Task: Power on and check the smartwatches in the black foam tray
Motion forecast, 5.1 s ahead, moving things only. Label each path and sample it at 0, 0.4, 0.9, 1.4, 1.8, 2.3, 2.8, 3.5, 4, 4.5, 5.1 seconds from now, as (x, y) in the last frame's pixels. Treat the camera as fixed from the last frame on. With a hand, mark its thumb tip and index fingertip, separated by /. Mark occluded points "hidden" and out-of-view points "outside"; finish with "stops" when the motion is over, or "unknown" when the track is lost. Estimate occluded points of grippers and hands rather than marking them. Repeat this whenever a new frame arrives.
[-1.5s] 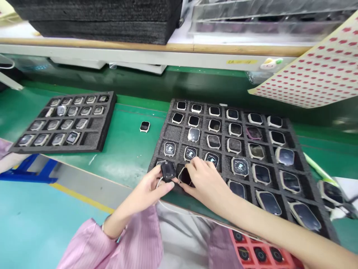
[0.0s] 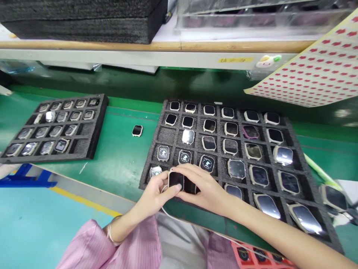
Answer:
silver square smartwatch: (176, 181) (176, 185) (176, 186) (176, 191) (177, 197) (179, 191) stops
left hand: (182, 184)/(182, 180) (182, 187)/(181, 183) (178, 180)/(175, 194) (175, 185)/(177, 194) (177, 190)/(180, 199) (180, 192)/(182, 193) (185, 203)/(191, 190) (187, 203)/(189, 197) (188, 198)/(184, 194) (183, 193)/(176, 188) (183, 189)/(183, 197)
right hand: (176, 189)/(171, 171) (177, 192)/(171, 174) (175, 195)/(171, 176) (181, 181)/(169, 175) (187, 191)/(171, 181) (181, 200)/(174, 177) (181, 199)/(177, 180) (184, 198)/(178, 176) (184, 198)/(174, 179) (181, 202)/(175, 178) (181, 201)/(177, 178)

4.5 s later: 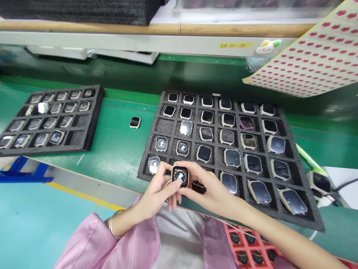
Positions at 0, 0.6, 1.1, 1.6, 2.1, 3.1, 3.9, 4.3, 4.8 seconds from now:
silver square smartwatch: (199, 185) hidden hidden hidden hidden (207, 177) (195, 184) stops
left hand: (182, 180)/(175, 176) (182, 176)/(182, 184) (181, 175)/(183, 181) (182, 185)/(178, 183) (181, 187)/(180, 183) (197, 193)/(197, 175) (202, 187)/(197, 183) stops
right hand: (180, 188)/(174, 166) (180, 186)/(176, 166) (185, 170)/(176, 161) (189, 189)/(176, 165) (181, 187)/(176, 168) (202, 185)/(201, 167) (192, 194)/(189, 174) stops

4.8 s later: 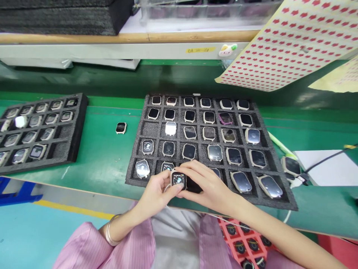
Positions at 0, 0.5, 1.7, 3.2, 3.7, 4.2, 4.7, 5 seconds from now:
silver square smartwatch: (178, 181) (192, 174) stops
silver square smartwatch: (215, 174) (215, 174) (208, 182) (205, 184) (206, 193) (207, 190) (208, 184) (207, 185)
left hand: (184, 184)/(182, 180) (180, 178)/(179, 185) (217, 197)/(209, 187) (207, 181)/(205, 192) (206, 191)/(207, 199) (213, 205)/(208, 191) (205, 194)/(210, 198) (202, 194)/(208, 200)
right hand: (178, 191)/(174, 172) (204, 184)/(200, 169) (209, 188)/(203, 174) (207, 186)/(200, 175) (213, 189)/(205, 179) (207, 200)/(204, 177) (206, 188)/(200, 173) (204, 193)/(201, 173)

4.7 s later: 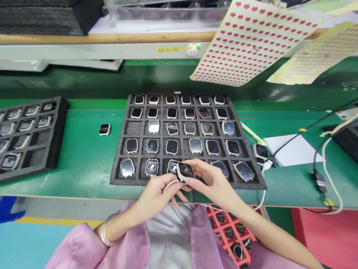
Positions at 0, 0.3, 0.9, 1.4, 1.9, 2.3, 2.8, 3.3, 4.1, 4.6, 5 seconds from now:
black charging puck with white cable: hidden hidden hidden hidden hidden (179, 171) (200, 171) hidden hidden hidden hidden
silver square smartwatch: (186, 173) (185, 173) (187, 177) (183, 178) (182, 177) (197, 169) hidden hidden (197, 168) stops
silver square smartwatch: (220, 169) (220, 169) (220, 169) (220, 169) (220, 169) (222, 169) (223, 170) (201, 174) (201, 179) (203, 181) (204, 181)
left hand: (184, 182)/(189, 185) (182, 182)/(188, 187) (184, 188)/(191, 186) (185, 178)/(183, 183) (185, 177)/(181, 184) (183, 176)/(182, 181) (210, 189)/(208, 174) (208, 184)/(203, 181) (207, 185)/(203, 184) (208, 186)/(204, 185) (209, 188)/(203, 187)
right hand: (185, 176)/(180, 164) (183, 181)/(180, 163) (186, 187)/(182, 167) (182, 185)/(180, 169) (183, 184)/(180, 166) (201, 174)/(196, 158) (221, 179)/(214, 164) (201, 182)/(196, 168) (197, 191)/(197, 170) (197, 193)/(198, 172) (203, 191)/(201, 172)

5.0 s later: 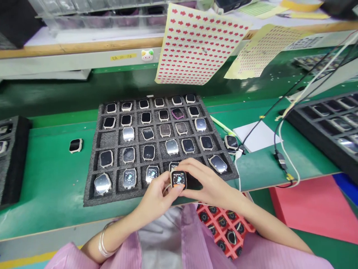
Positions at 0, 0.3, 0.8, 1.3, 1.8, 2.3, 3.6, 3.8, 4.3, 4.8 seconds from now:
black charging puck with white cable: hidden (178, 182) (170, 180) (178, 175) hidden hidden hidden hidden hidden hidden
silver square smartwatch: (178, 180) (197, 168) (199, 163) stops
silver square smartwatch: (218, 164) (217, 165) (216, 167) (195, 187) (179, 182) (175, 186) (181, 187) stops
left hand: (184, 186)/(181, 186) (181, 184)/(179, 185) (185, 187)/(184, 188) (196, 201)/(193, 183) (187, 192)/(183, 184) (211, 197)/(208, 189) (188, 189)/(183, 192) (189, 189)/(184, 192) (191, 191)/(186, 191) (193, 191)/(187, 193)
right hand: (180, 191)/(175, 172) (196, 179)/(191, 161) (219, 175)/(210, 164) (197, 196)/(193, 174) (177, 191)/(175, 173) (174, 193)/(170, 177) (182, 201)/(179, 176) (182, 201)/(181, 176) (183, 203)/(182, 178) (184, 203)/(183, 179)

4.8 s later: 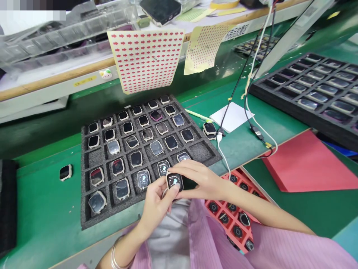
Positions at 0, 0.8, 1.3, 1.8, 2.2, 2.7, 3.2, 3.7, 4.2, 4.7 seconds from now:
black charging puck with white cable: hidden (182, 180) (189, 155) (196, 131) (201, 112) stops
silver square smartwatch: (97, 202) (97, 202) hidden hidden hidden (94, 191) (87, 183) (99, 182) (103, 179) (107, 179)
silver square smartwatch: (122, 189) (122, 189) (122, 189) (122, 189) (122, 189) (118, 180) (116, 161) (117, 165) (118, 167) (121, 168)
silver square smartwatch: (175, 182) (203, 151) (203, 145) (203, 139) stops
right hand: (175, 196)/(169, 173) (201, 158)/(195, 143) unknown

